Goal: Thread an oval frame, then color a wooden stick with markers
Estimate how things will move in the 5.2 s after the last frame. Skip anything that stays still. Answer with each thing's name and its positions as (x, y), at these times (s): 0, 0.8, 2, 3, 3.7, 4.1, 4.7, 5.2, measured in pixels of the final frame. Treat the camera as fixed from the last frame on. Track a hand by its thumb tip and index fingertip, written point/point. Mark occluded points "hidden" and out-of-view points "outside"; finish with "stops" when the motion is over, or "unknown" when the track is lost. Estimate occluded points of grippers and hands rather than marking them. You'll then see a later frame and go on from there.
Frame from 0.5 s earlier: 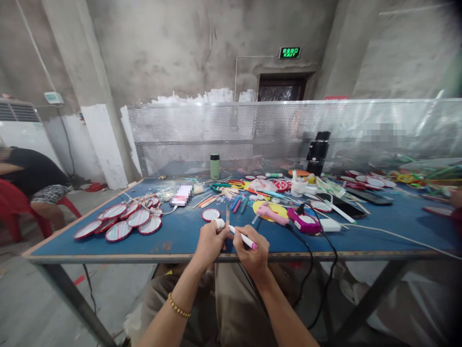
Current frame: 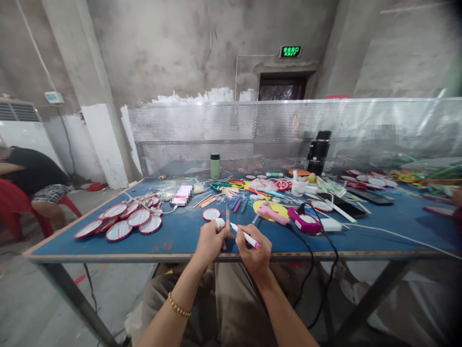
white marker with pink end: (245, 236) (245, 237) (249, 234) (254, 232) (246, 231) stops
left hand: (232, 225)/(230, 235) (232, 225)/(231, 235) (229, 226)/(227, 225) (232, 227)/(230, 232) stops
right hand: (240, 230)/(237, 231) (239, 231)/(235, 232) (244, 229)/(239, 228) (249, 223)/(242, 226) (240, 225)/(236, 227) stops

